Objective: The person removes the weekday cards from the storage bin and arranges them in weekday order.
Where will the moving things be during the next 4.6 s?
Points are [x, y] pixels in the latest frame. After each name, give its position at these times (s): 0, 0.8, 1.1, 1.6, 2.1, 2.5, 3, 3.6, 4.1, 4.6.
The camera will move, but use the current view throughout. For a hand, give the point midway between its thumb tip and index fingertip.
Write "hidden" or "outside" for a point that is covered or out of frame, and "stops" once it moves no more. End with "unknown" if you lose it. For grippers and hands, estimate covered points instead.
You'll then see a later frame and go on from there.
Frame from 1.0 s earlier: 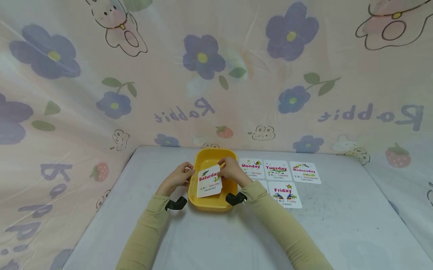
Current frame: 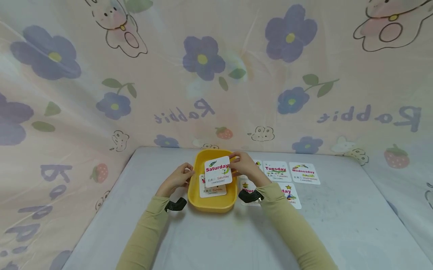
Saturday flashcard: [218, 172] [265, 173] [282, 181] [303, 192] [313, 195] [317, 195] stops
right hand: [230, 163] [279, 164] [296, 173] [318, 185] [328, 189] [332, 190] [331, 193] stops

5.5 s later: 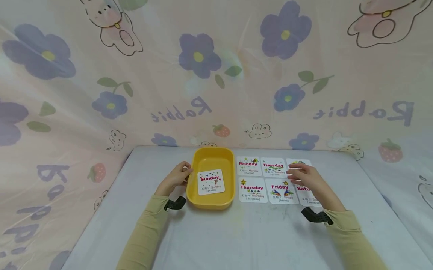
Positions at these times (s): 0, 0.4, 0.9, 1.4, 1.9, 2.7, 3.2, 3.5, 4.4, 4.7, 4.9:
Sunday flashcard: [211, 182] [211, 182] [211, 182] [211, 182] [211, 182] [209, 182] [206, 181] [205, 181] [256, 191] [263, 204] [263, 210]
right hand: [292, 169] [269, 164] [243, 159] [222, 162] [217, 166] [217, 166] [219, 167] [214, 172] [271, 186] [278, 199] [276, 204]

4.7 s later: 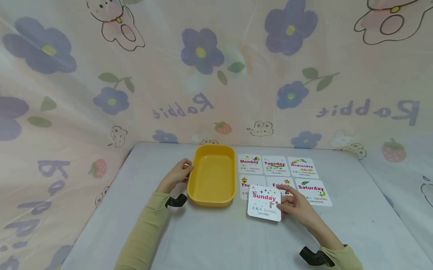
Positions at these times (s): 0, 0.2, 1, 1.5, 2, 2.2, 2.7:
Sunday flashcard: [265, 202] [264, 208] [259, 220] [259, 218] stops
right hand: [279, 198] [278, 202] [271, 213] stops

